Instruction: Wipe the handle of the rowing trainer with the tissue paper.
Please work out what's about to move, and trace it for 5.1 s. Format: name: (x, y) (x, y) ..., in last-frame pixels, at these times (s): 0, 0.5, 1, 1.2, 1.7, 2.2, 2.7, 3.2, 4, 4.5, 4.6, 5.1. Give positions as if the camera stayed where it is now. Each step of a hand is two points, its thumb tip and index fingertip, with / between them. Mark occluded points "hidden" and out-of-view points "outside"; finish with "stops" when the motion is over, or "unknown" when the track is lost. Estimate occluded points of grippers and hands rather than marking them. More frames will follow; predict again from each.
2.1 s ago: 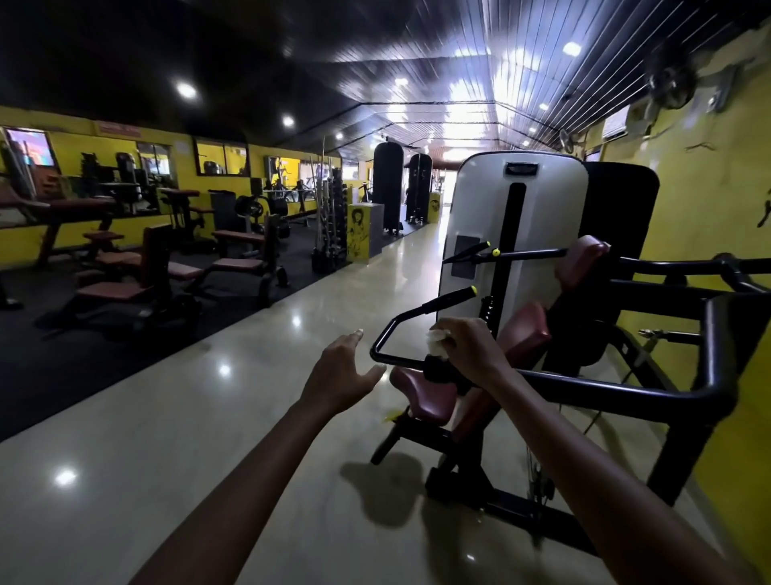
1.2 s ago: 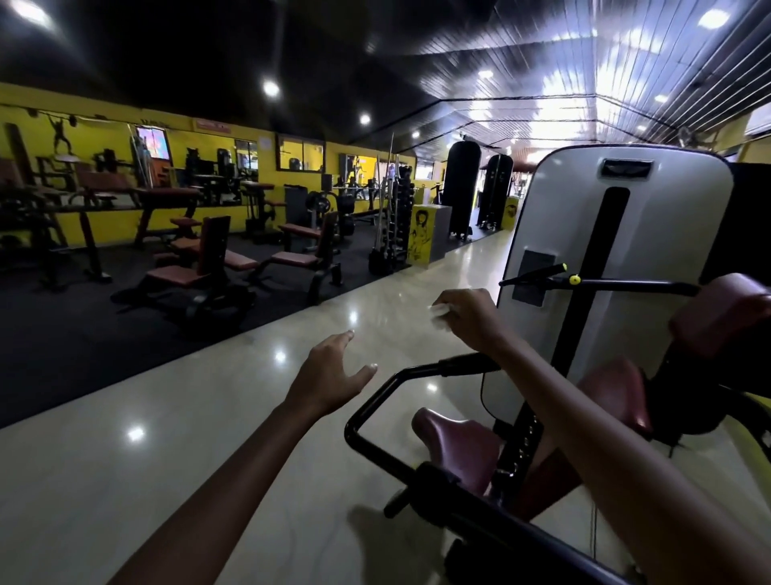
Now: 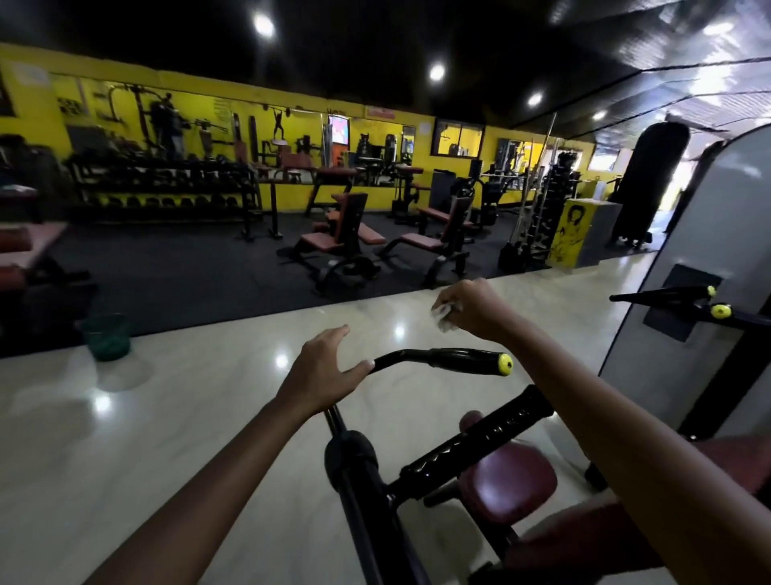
crumpled white tissue paper: (443, 315) (437, 334) (440, 348) (435, 357) (445, 353) (460, 356) (472, 355) (447, 350) (452, 345) (457, 346) (458, 346) (481, 347)
left hand: (370, 359)/(346, 323) (364, 399)/(333, 360) (368, 428)/(347, 434) (369, 430)/(349, 437) (369, 435)/(351, 450) (369, 435)/(355, 431) (369, 437)/(359, 431) (367, 434)/(352, 421) (367, 433)/(348, 416) (367, 437)/(345, 417) (367, 439)/(350, 431) (367, 436)/(346, 421)
right hand: (451, 314)/(438, 313) (436, 332)/(441, 342) (435, 351)/(449, 347) (432, 359)/(439, 354) (442, 355)/(446, 351) (457, 349)/(459, 352) (474, 350)/(475, 352) (450, 346)/(446, 345) (456, 343)/(457, 343) (475, 345)/(466, 347) (474, 342)/(462, 344) (495, 342)/(485, 343)

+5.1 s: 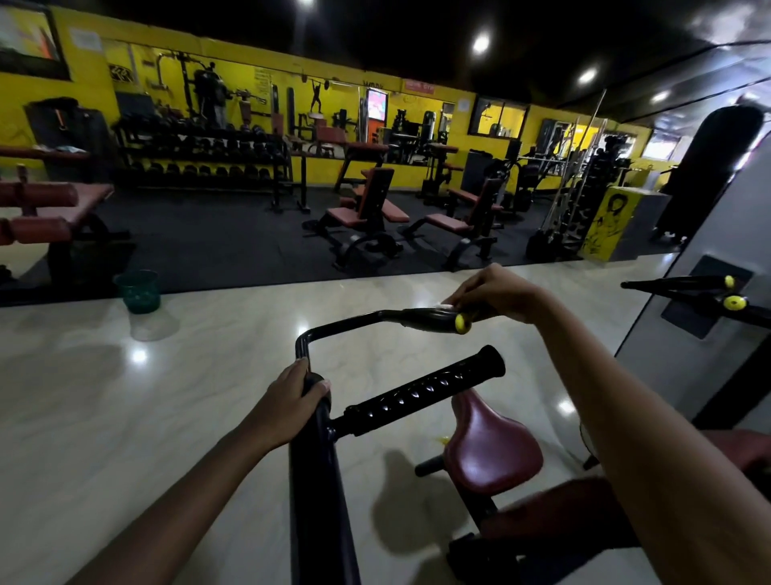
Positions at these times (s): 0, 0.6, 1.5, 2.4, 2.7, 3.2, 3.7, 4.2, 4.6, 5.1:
crumpled white tissue paper: (447, 306) (440, 308) (396, 315) (413, 323) (428, 327) (427, 316) (425, 306) (432, 315) (434, 318) (409, 352)
left hand: (324, 377)/(310, 364) (324, 377)/(313, 364) (324, 376)/(306, 351) (325, 378)/(307, 356) (324, 378)/(310, 359) (325, 378)/(309, 356) (324, 377)/(310, 358) (324, 377)/(309, 358) (322, 383)/(303, 354) (323, 408)/(306, 370)
right hand: (461, 302)/(451, 303) (450, 306)/(441, 307) (413, 315)/(412, 317) (428, 327)/(421, 329) (446, 330)/(449, 334) (404, 315)/(406, 320) (434, 299)/(423, 303) (445, 309)/(430, 311) (429, 317)/(424, 314) (351, 413)/(341, 412)

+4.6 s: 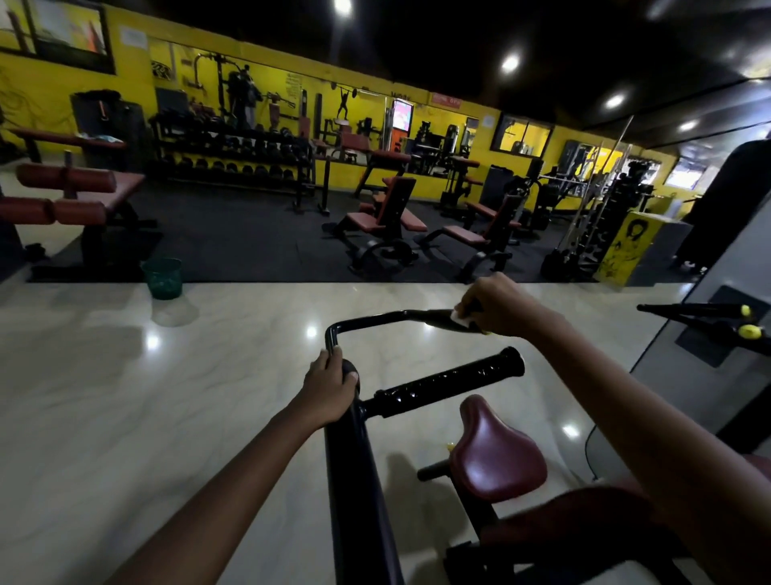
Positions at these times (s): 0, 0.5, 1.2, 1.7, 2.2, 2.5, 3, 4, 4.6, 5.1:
crumpled white tissue paper: (460, 318) (437, 347) (402, 390) (444, 373) (450, 380) (455, 377) (409, 387) hidden hidden hidden
left hand: (353, 370)/(336, 343) (355, 391)/(339, 357) (353, 392)/(337, 362) (357, 394)/(339, 363) stops
right hand: (456, 317)/(451, 315) (382, 396)/(371, 396) (435, 392)/(411, 397) (472, 377)/(447, 372) (491, 394)/(450, 375) (494, 396)/(459, 377) (434, 404)/(408, 379) (411, 383)/(395, 383) (436, 378)/(419, 375) (484, 364)/(466, 360)

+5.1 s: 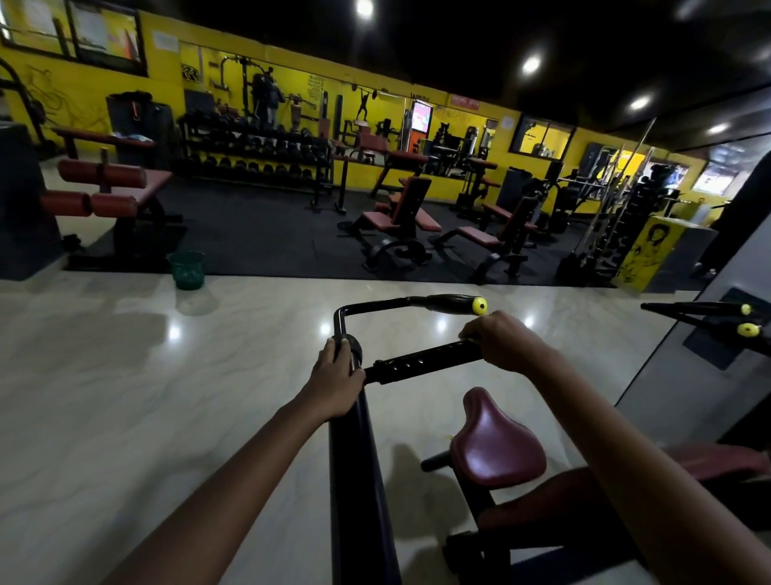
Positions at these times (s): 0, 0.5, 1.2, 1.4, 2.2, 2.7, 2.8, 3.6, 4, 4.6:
crumpled white tissue paper: hidden hidden hidden hidden (457, 359) (489, 357) (463, 362) hidden hidden (400, 313)
left hand: (360, 366)/(342, 336) (361, 367)/(343, 337) (357, 366)/(342, 337) (359, 364)/(343, 335) (360, 364)/(344, 335) (361, 364)/(344, 335) (361, 364)/(344, 335) (359, 365)/(343, 336) (360, 365)/(344, 336) (346, 339)/(336, 315)
right hand: (476, 341)/(460, 337) (446, 343)/(445, 344) (398, 370)/(383, 374) (403, 376)/(393, 382) (465, 361)/(457, 360) (499, 368)/(491, 357) (473, 371)/(466, 363) (387, 356)/(393, 352) (447, 341)/(437, 344) (399, 310)/(398, 312)

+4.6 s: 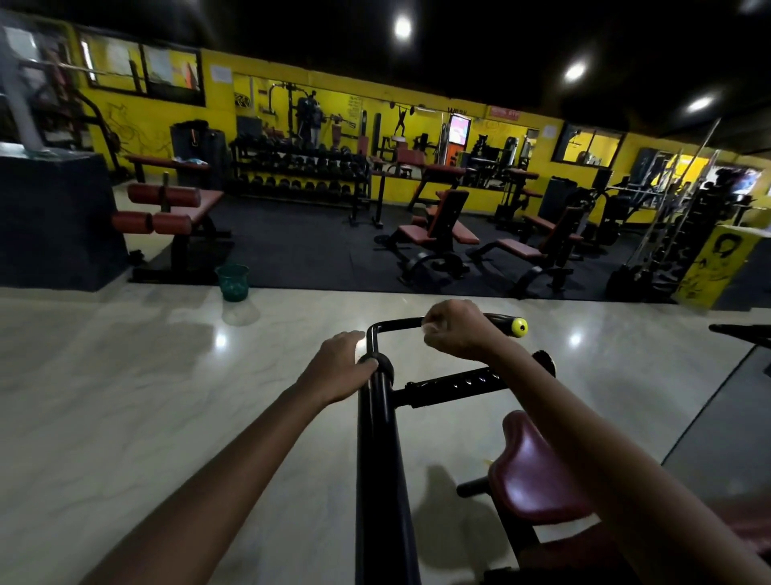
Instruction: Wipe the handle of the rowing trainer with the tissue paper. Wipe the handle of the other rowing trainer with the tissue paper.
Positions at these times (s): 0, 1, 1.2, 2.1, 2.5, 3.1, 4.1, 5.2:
crumpled white tissue paper: (429, 329) (356, 240) (368, 226) (486, 228) (540, 239) (638, 258) outside outside
left hand: (373, 356)/(364, 330) (310, 242)/(309, 228) (328, 228)/(329, 216) (449, 221)/(456, 215) (501, 231)/(511, 225) (599, 248)/(613, 245) outside outside
right hand: (429, 327)/(427, 328) (354, 237)/(356, 240) (366, 224)/(370, 224) (488, 226)/(487, 230) (540, 238)/(541, 241) (642, 255)/(639, 259) outside outside

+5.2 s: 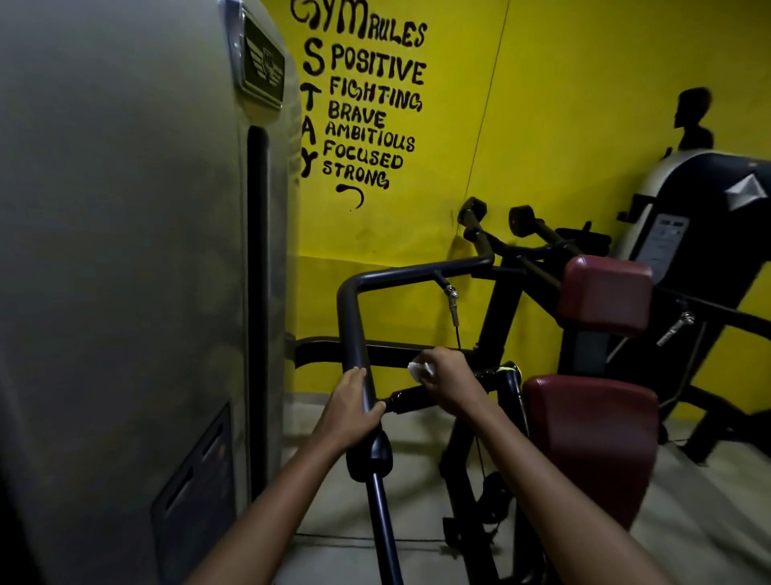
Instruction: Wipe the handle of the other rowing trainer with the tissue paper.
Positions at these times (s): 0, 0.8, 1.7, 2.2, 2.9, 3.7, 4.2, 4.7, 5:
crumpled white tissue paper: (420, 370) (402, 389) hidden hidden (467, 370) hidden hidden hidden hidden
right hand: (414, 366)/(416, 370) (423, 393)/(397, 365) (448, 391)/(421, 376) (455, 382)/(448, 379) (475, 369)/(476, 364) (403, 407)/(399, 401) (411, 387)/(397, 385) (437, 373)/(430, 370) (440, 375)/(432, 378)

